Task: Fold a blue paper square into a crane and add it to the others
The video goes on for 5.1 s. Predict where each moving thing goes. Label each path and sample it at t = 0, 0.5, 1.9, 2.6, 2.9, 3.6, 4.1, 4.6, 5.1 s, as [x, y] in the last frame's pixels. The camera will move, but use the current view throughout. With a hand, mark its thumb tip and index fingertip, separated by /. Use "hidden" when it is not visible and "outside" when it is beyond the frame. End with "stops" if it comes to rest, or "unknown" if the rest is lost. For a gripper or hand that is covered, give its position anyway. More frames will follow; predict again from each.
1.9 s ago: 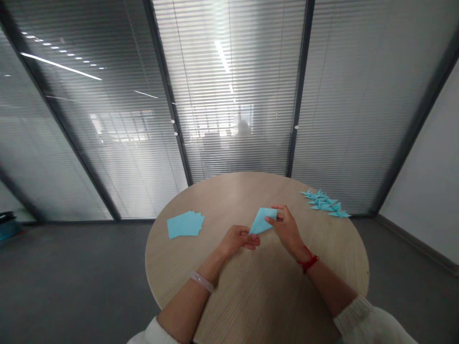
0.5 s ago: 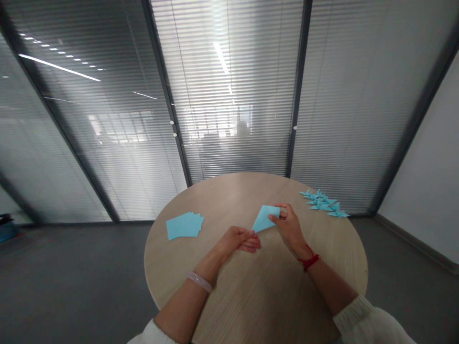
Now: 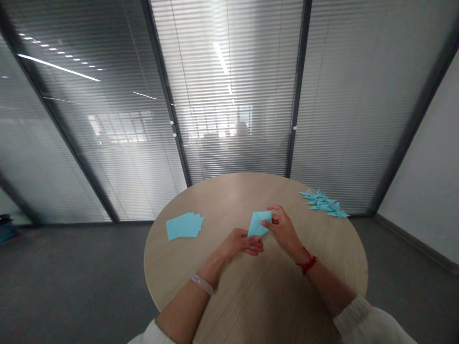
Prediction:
partly folded blue paper: [259, 222] [258, 223] [254, 220] [254, 220] [257, 216] [259, 214] [254, 217] [253, 219] [250, 228]
left hand: [261, 238]/[262, 244] [263, 239]/[263, 245] [259, 232]/[259, 236] [259, 233]/[258, 236] [258, 232]/[256, 236] [254, 228]/[252, 233] [253, 230]/[247, 212] [244, 225]/[240, 210] [256, 233]/[254, 228]
right hand: [262, 221]/[268, 210] [261, 223]/[266, 210] [258, 227]/[259, 216] [257, 231]/[258, 218] [261, 226]/[263, 216] [267, 218]/[268, 214] [263, 221]/[263, 219] [265, 219]/[263, 216] [262, 229]/[247, 221]

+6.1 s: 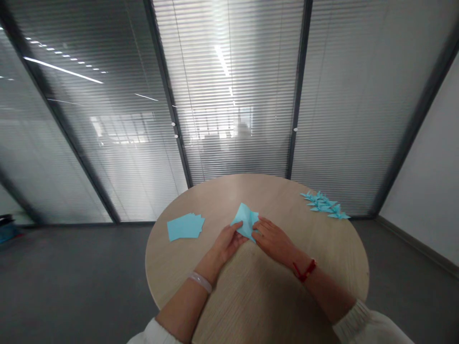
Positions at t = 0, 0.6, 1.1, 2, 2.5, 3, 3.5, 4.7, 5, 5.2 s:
partly folded blue paper: [245, 221] [249, 220] [248, 219] [258, 211] [257, 213] [257, 213] [257, 216] [258, 220] stops
left hand: [244, 223]/[245, 224] [248, 223]/[249, 225] [245, 223]/[248, 223] [251, 227]/[251, 219] [252, 226]/[250, 224] [255, 229]/[245, 219] [250, 224]/[238, 206] [245, 219]/[246, 220] [242, 216]/[246, 219] [241, 216]/[245, 219]
right hand: [255, 237]/[252, 239] [254, 241]/[249, 240] [255, 232]/[253, 232] [264, 220]/[264, 220] [263, 219]/[266, 220] [262, 222]/[268, 209] [259, 225]/[262, 223] [257, 230]/[257, 225] stops

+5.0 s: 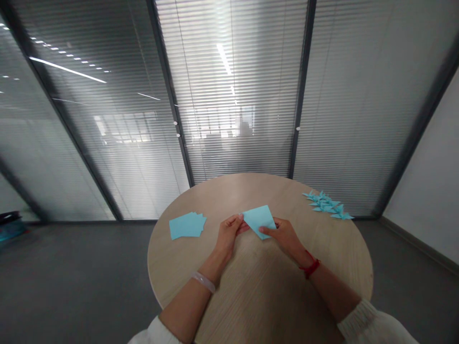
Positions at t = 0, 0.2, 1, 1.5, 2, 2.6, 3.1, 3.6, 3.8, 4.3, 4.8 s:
left hand: [244, 216]/[248, 218] [243, 215]/[247, 219] [242, 216]/[247, 219] [249, 220]/[250, 227] [254, 224]/[253, 229] [252, 222]/[248, 230] [252, 222]/[247, 231] [253, 222]/[253, 227] [256, 225]/[254, 234] [257, 228]/[255, 236] [258, 229]/[257, 237]

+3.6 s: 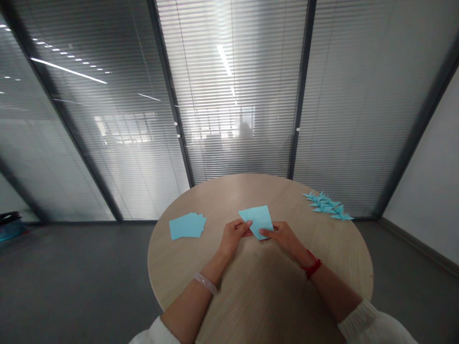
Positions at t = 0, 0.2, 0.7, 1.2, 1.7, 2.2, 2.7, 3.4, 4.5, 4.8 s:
partly folded blue paper: [258, 220] [259, 220] [259, 219] [261, 217] [262, 216] [255, 225] [256, 231] [252, 235] [253, 238] [255, 241]
left hand: [254, 223]/[253, 228] [256, 226]/[254, 235] [257, 228]/[256, 237] [258, 230]/[258, 237] [258, 229]/[254, 237] [249, 219]/[254, 223] [248, 219]/[254, 223] [243, 216]/[249, 218] [255, 224]/[258, 224] [257, 224]/[257, 225]
right hand: [259, 231]/[258, 232] [259, 231]/[258, 233] [260, 230]/[258, 233] [261, 228]/[260, 232] [261, 227]/[258, 228] [258, 229]/[256, 230] [263, 223]/[261, 218] [258, 234]/[249, 229] [253, 234]/[258, 243] [252, 237]/[256, 245]

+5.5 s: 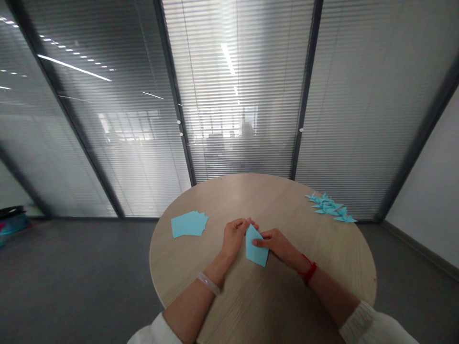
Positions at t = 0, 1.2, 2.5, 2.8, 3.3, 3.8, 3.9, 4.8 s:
partly folded blue paper: [257, 246] [258, 244] [253, 238] [253, 236] [252, 236] [254, 235] [254, 235] [265, 231]
left hand: [251, 219]/[255, 225] [262, 228]/[256, 233] unknown
right hand: [253, 242]/[256, 250] [254, 239]/[255, 246] [259, 233]/[259, 241] [261, 233]/[265, 244] [261, 230]/[261, 238] [262, 229]/[261, 235] [262, 229]/[262, 235] [270, 219]/[273, 228]

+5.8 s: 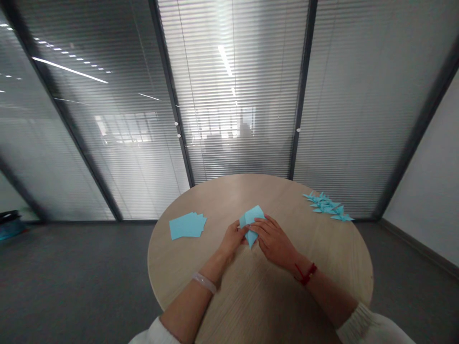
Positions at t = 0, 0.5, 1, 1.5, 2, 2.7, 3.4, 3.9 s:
left hand: [253, 226]/[252, 226] [253, 226]/[254, 228] [252, 226]/[251, 225] [247, 222]/[249, 222] [243, 219]/[247, 219] [260, 229]/[257, 229] [258, 229]/[259, 228] [253, 223]/[251, 222]
right hand: [260, 237]/[248, 229] [259, 238]/[250, 236] [255, 238]/[252, 240] [254, 241]/[251, 241] [257, 233]/[257, 236] [260, 226]/[261, 233] [258, 230]/[260, 223] [260, 228]/[260, 225]

